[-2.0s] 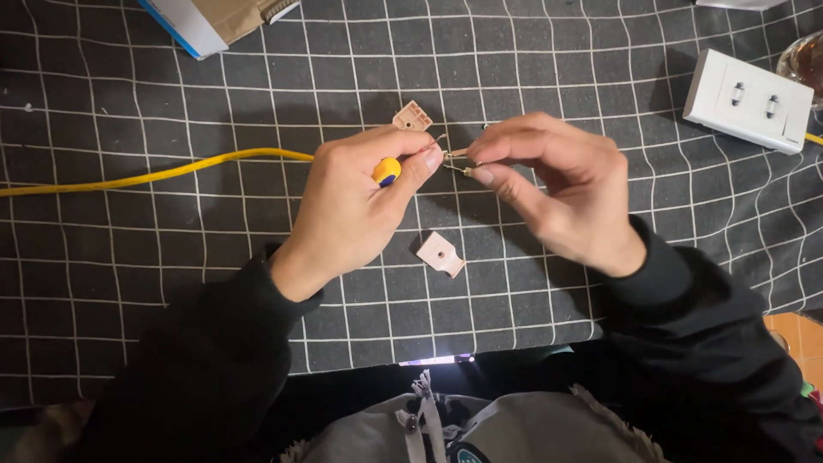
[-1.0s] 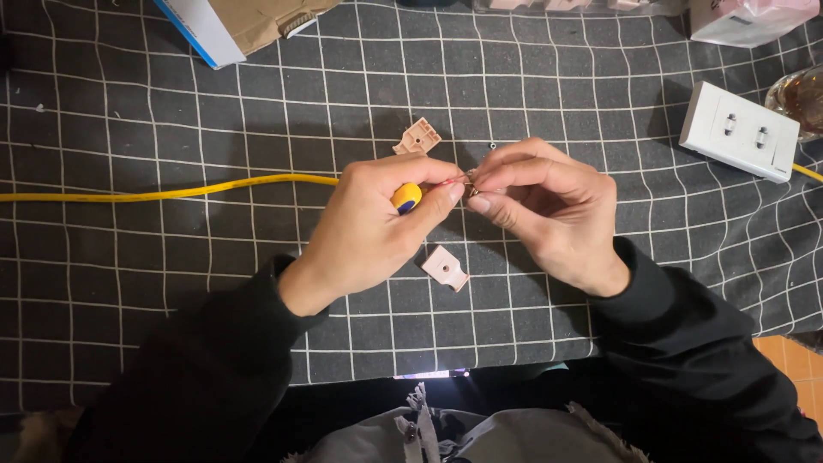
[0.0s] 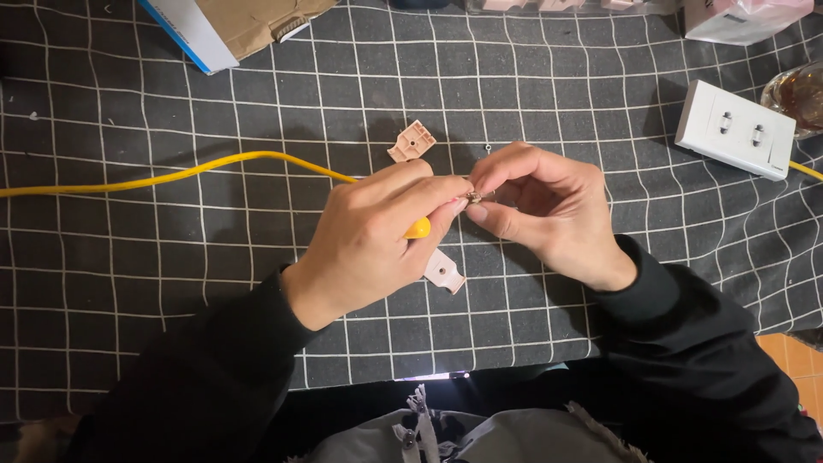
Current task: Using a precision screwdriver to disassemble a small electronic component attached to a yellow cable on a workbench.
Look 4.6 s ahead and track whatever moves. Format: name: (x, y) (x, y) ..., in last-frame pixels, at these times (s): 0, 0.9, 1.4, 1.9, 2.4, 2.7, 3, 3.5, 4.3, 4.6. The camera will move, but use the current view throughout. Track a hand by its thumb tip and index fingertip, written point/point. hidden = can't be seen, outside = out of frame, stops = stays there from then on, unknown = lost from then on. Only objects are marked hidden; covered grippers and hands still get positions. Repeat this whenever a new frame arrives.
yellow and blue screwdriver: (418, 229) (416, 206) (414, 199) (334, 178) (452, 222) (459, 247) (463, 248) (467, 232) (452, 197) (461, 188)
small brass terminal with screw: (473, 195) (481, 166) (482, 174) (488, 179) (515, 171) (530, 166) (537, 164) (549, 146) (551, 129) (556, 119)
left hand: (451, 195)/(464, 194) (450, 190)/(458, 180) (446, 179)/(445, 172) (360, 162)/(370, 147) (436, 257)/(430, 267) (465, 268)/(448, 293) (469, 276)/(449, 295) (488, 262)/(449, 260) (468, 213)/(446, 188) (460, 199)/(458, 169)
right hand: (474, 214)/(481, 192) (492, 177)/(479, 162) (492, 186)/(482, 174) (497, 195)/(489, 172) (521, 188)/(518, 168) (532, 184)/(534, 165) (538, 184)/(542, 157) (546, 167)/(554, 145) (556, 138)/(559, 141) (561, 131)/(566, 128)

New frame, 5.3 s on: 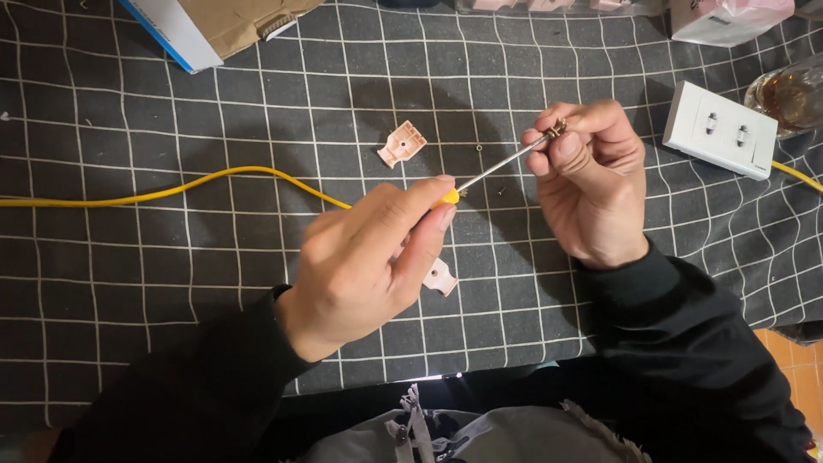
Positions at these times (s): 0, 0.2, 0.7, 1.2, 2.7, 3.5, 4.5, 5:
yellow and blue screwdriver: (451, 195) (450, 196) (449, 195) (446, 195) (445, 190) (445, 200) (445, 215) (444, 209)
small brass terminal with screw: (556, 130) (557, 127) (554, 126) (549, 128) (534, 131) (516, 135) (522, 136) (524, 129)
left hand: (443, 208)/(446, 187) (442, 207)/(446, 186) (441, 208)/(443, 187) (437, 203)/(439, 183) (435, 197)/(439, 183) (436, 204)/(440, 194) (437, 214)/(462, 209) (441, 209)/(460, 209)
right hand: (558, 140)/(571, 134) (557, 141)/(570, 134) (552, 143)/(565, 122) (550, 147)/(557, 116) (539, 146)/(534, 118) (525, 149)/(530, 120) (536, 144)/(546, 124) (539, 143)/(553, 122)

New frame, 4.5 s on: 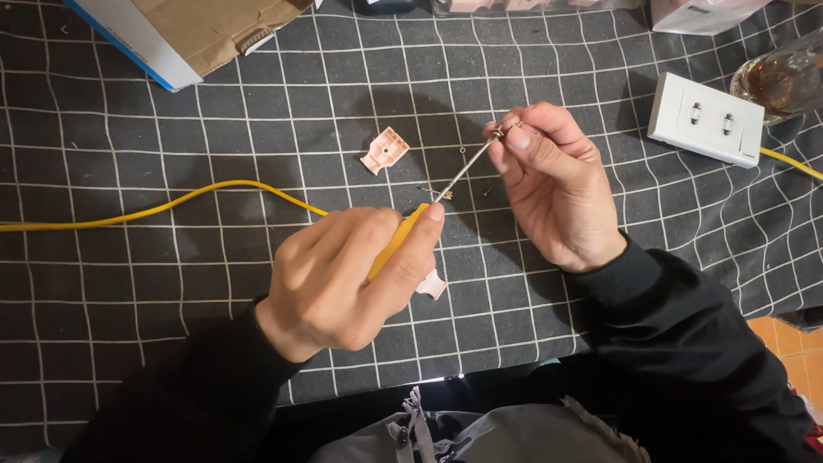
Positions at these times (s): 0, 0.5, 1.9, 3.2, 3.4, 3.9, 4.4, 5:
yellow and blue screwdriver: (423, 212) (422, 207) (422, 208) (393, 186) stops
left hand: (416, 212)/(438, 206) (420, 207)/(436, 206) (414, 210)/(429, 207) (404, 187)/(412, 174) stops
right hand: (515, 139)/(523, 118) (518, 138)/(530, 116) (512, 143)/(531, 128) (514, 127)/(534, 111) (515, 125)/(523, 101) (513, 139)/(510, 101) (509, 146)/(515, 111) (506, 153)/(507, 117)

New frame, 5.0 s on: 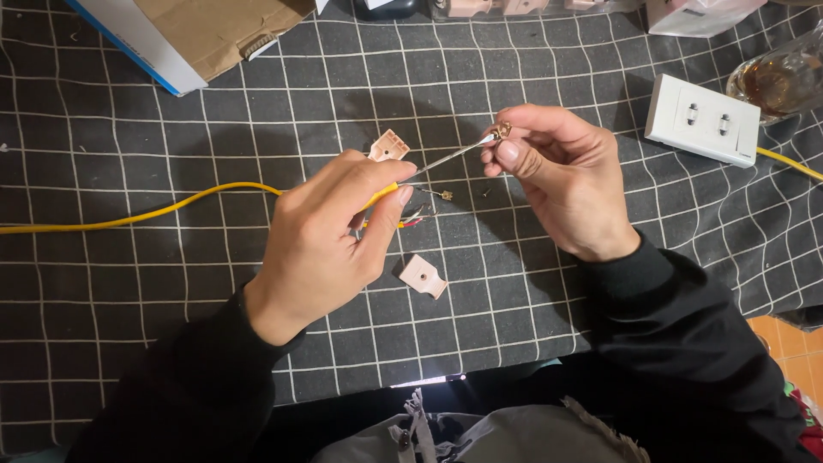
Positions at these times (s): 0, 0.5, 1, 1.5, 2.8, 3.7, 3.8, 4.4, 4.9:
yellow and blue screwdriver: (391, 188) (392, 187) (406, 185) (389, 191) (392, 190) (416, 213) (420, 219) (410, 232) (396, 222)
small brass terminal with screw: (500, 131) (498, 133) (494, 135) (495, 138) (493, 141) (483, 128) (484, 127) (489, 125) (491, 130)
left hand: (399, 187)/(410, 174) (402, 187)/(411, 174) (398, 187)/(410, 177) (407, 193)/(412, 171) (409, 193)/(414, 169) (423, 239)/(443, 232) (444, 251)/(433, 247) (425, 264)/(401, 270) (427, 231)/(428, 229)
right hand: (504, 154)/(504, 119) (502, 156)/(501, 122) (497, 152)/(498, 127) (495, 151)/(499, 129) (490, 156)/(493, 132) (484, 143)/(485, 115) (486, 141)/(486, 116) (489, 140)/(489, 117) (495, 144)/(489, 120)

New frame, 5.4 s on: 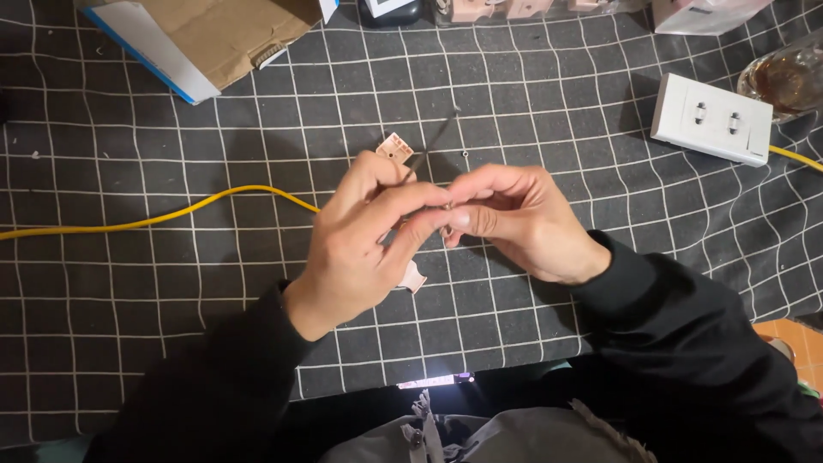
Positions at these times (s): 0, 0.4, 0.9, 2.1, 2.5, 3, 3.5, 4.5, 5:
yellow and blue screwdriver: (409, 174) (401, 195) (397, 187) (424, 207) (422, 209) (396, 206) (410, 180) (424, 208) (431, 194)
small brass terminal with screw: (449, 207) (446, 211) (440, 213) (444, 241) (436, 246) (434, 233) (455, 204) (497, 148) (497, 151)
left hand: (444, 209)/(444, 190) (435, 210)/(450, 191) (440, 220)/(439, 206) (446, 249)/(449, 231) (445, 255)/(444, 240) (447, 241)/(437, 222) (433, 215)/(432, 202) (421, 203)/(438, 188) (420, 203)/(440, 188)
right hand: (459, 219)/(446, 197) (459, 224)/(444, 203) (457, 226)/(446, 212) (453, 245)/(433, 235) (446, 250)/(430, 247) (442, 235)/(425, 240) (475, 180)/(451, 185) (502, 155)/(481, 151) (501, 158)/(485, 153)

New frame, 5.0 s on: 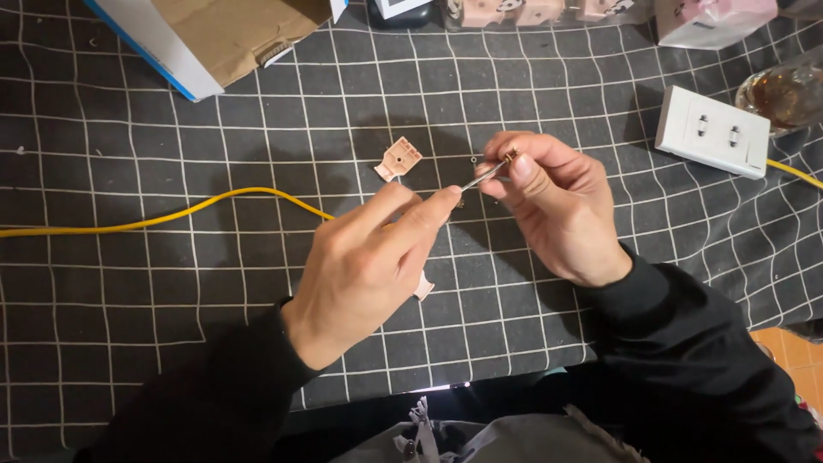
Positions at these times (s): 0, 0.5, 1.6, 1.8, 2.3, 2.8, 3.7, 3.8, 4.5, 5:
yellow and blue screwdriver: (444, 199) (422, 211) (425, 214) (418, 216) (416, 214) (409, 210) (407, 186) (395, 185) (387, 173) (393, 168)
small brass terminal with screw: (509, 157) (510, 160) (507, 166) (503, 172) (505, 169) (496, 169) (497, 164) (498, 163) (501, 159) (508, 153)
left hand: (432, 207)/(454, 193) (420, 211)/(440, 215) (421, 221)/(453, 225) (419, 219)/(451, 225) (417, 221)/(449, 230) (412, 217)/(437, 207) (409, 195)/(420, 172) (402, 192)/(409, 175) (387, 169)/(398, 147) (390, 169)/(402, 151)
right hand: (513, 164)/(497, 158) (513, 171)/(504, 161) (509, 176)/(497, 159) (503, 177)/(493, 167) (503, 180)/(491, 167) (499, 178)/(487, 166) (501, 176)/(488, 160) (500, 175)/(489, 159) (505, 171)/(493, 158) (511, 167)/(503, 150)

